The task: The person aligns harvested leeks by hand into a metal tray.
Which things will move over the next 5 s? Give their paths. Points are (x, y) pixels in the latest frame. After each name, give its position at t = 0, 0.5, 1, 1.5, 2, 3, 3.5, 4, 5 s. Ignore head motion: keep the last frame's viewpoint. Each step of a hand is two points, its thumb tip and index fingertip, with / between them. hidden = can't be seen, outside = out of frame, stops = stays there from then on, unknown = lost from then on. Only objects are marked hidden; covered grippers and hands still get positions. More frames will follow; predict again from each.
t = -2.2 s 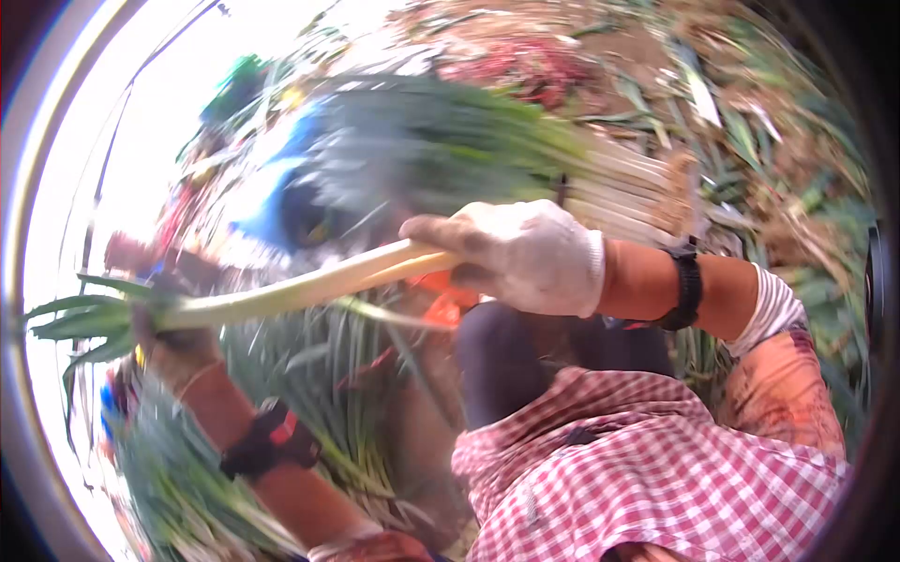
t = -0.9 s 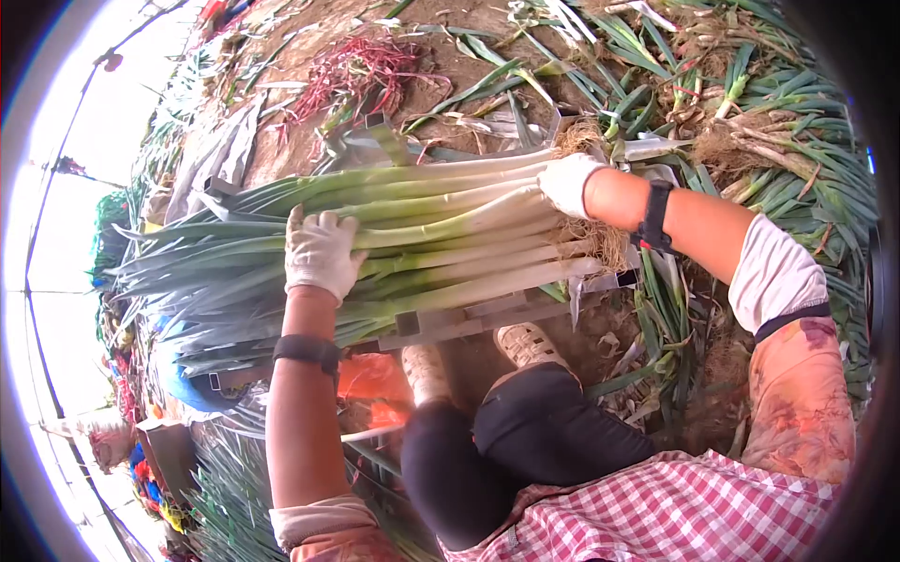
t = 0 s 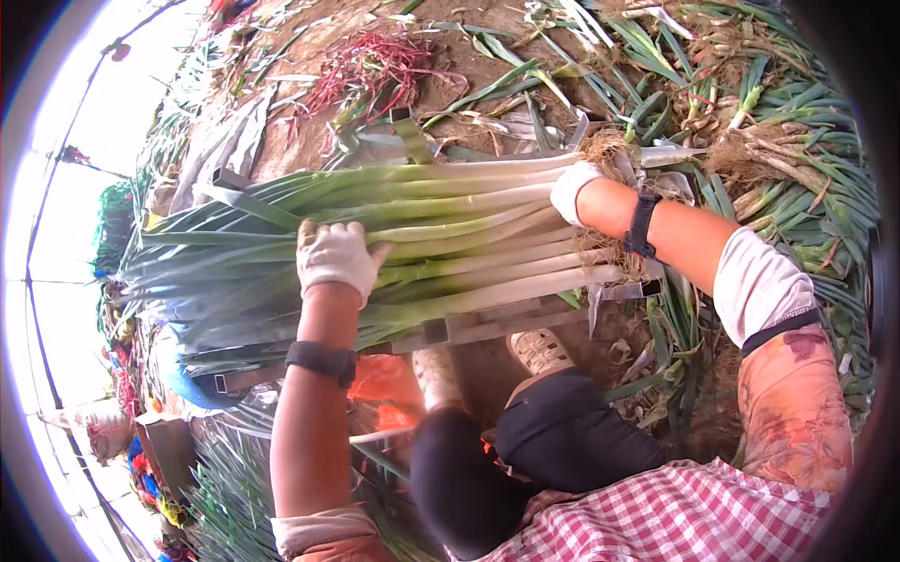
pair of thick leeks: (401, 233) (400, 234) (375, 239) stops
pair of long leeks with roots: hidden hidden hidden hidden (387, 556) outside outside (313, 557) (338, 560)
left hand: (388, 242)/(357, 229) (326, 241)/(291, 219) (313, 269)/(285, 237) outside (415, 560)/outside outside outside/(281, 552) (292, 541)/(294, 535) (227, 561)/(190, 497)
right hand: (577, 215)/(572, 207) (568, 211)/(566, 205) (572, 193)/(575, 184) (595, 238)/(585, 217) (635, 199)/(624, 185) outside outside (397, 561)/(385, 543) (610, 517)/(564, 451)

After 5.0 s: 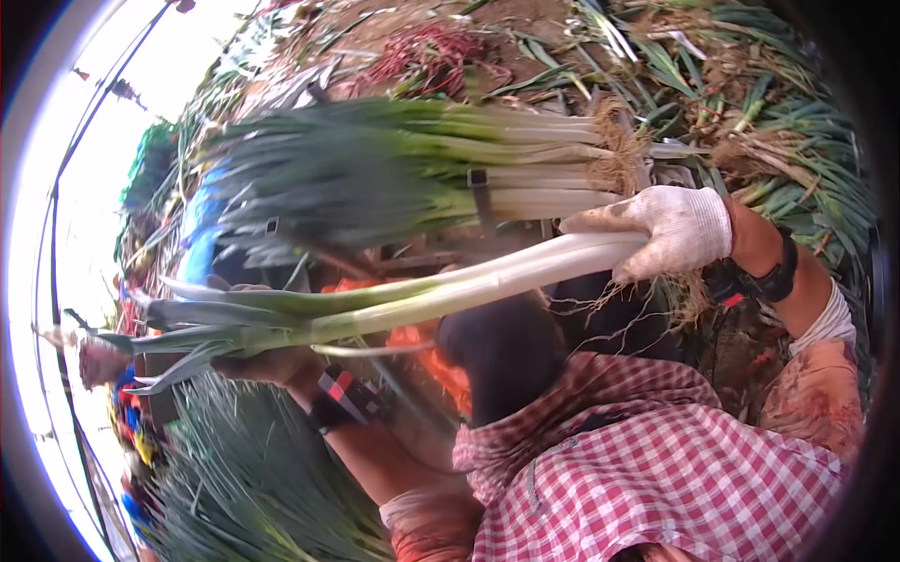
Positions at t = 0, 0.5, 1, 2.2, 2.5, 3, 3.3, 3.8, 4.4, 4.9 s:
pair of long leeks with roots: (359, 312) (445, 156) (465, 175) (438, 176) (411, 183) hidden hidden hidden hidden hidden
left hand: (209, 363)/(204, 292) (326, 174)/(320, 178) (436, 185)/(429, 152) (367, 153)/(355, 159) (325, 180)/(319, 177) (323, 317)/(307, 297) (398, 494)/(392, 494) (398, 497)/(370, 505) (396, 494)/(377, 497) (367, 491)/(358, 487)
right hand: (625, 276)/(576, 216) (600, 171)/(573, 137) (601, 189)/(577, 168) (588, 184)/(584, 183) (589, 185)/(586, 182) (594, 183)/(579, 162) (595, 182)/(587, 175) (593, 191)/(586, 190) (568, 210)/(562, 200) (563, 192)/(552, 173)

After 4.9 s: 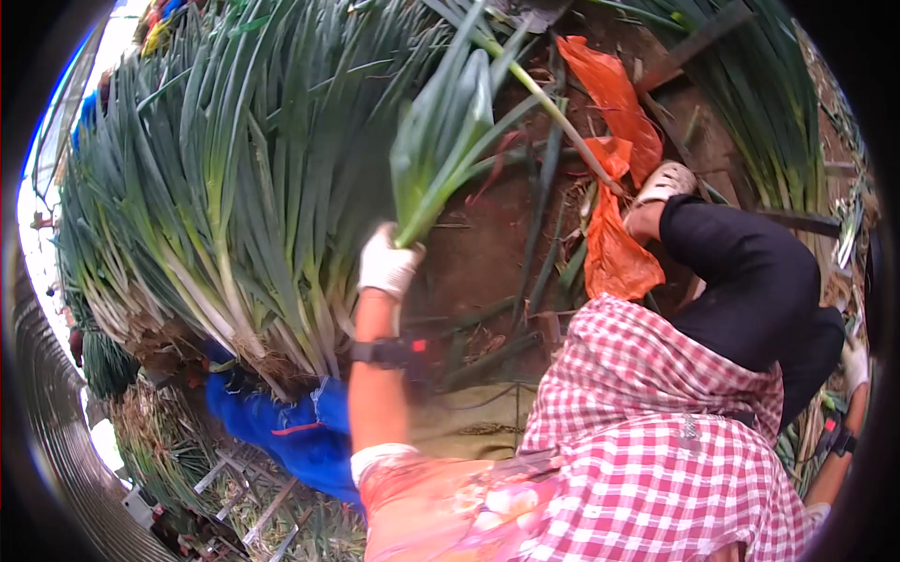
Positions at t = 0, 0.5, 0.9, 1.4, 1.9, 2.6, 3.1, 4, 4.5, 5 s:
pair of slender curved leeks: (408, 232) (323, 9) (549, 84) (615, 167) (669, 213) (692, 208) (768, 227) (832, 183) (820, 190) (813, 186)
right hand: (847, 313)/(847, 293) (756, 322)/(791, 168) (777, 268)/(761, 245) (766, 330)/(743, 296) (796, 348)/(772, 302) (784, 392)/(806, 329) (816, 406)/(834, 366) (837, 291)/(843, 269) (818, 302)/(817, 282) (817, 292)/(816, 286)

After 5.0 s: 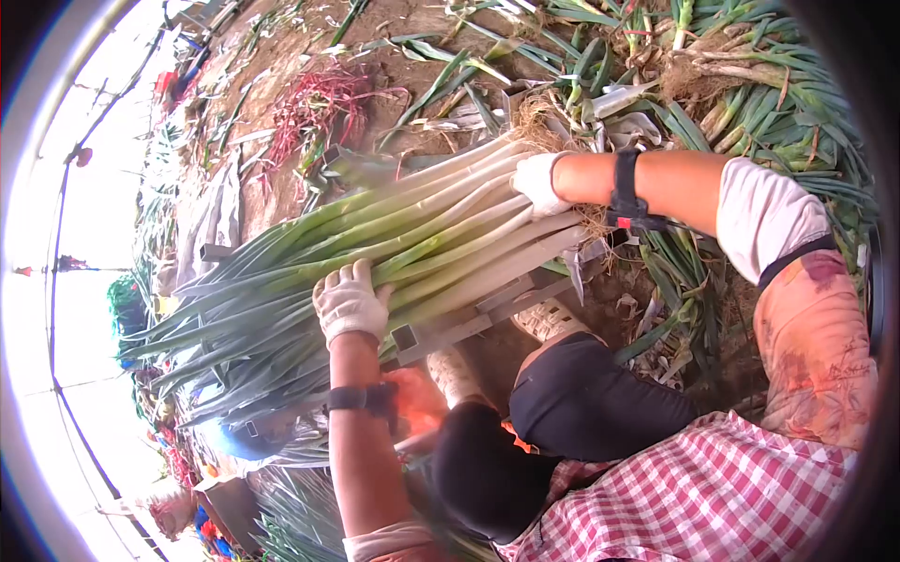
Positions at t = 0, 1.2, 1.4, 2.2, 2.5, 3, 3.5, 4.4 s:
pair of slender curved leeks: (387, 263) (336, 296) (340, 292) hidden hidden hidden hidden hidden
handful of leafy leeks: hidden hidden hidden hidden (473, 547) (473, 547) (478, 561) (431, 527)
left hand: (387, 288)/(363, 266) (266, 316)/(249, 316) (266, 319)/(247, 320) (300, 330)/(272, 311) (393, 507)/(374, 499) outside outside (432, 551)/(433, 550)
right hand: (537, 198)/(531, 190) (525, 197)/(520, 193) (527, 198)/(525, 194) (526, 198)/(513, 173) (525, 190)/(506, 162) (555, 208)/(540, 190) (599, 224)/(589, 198) (625, 203)/(612, 178)

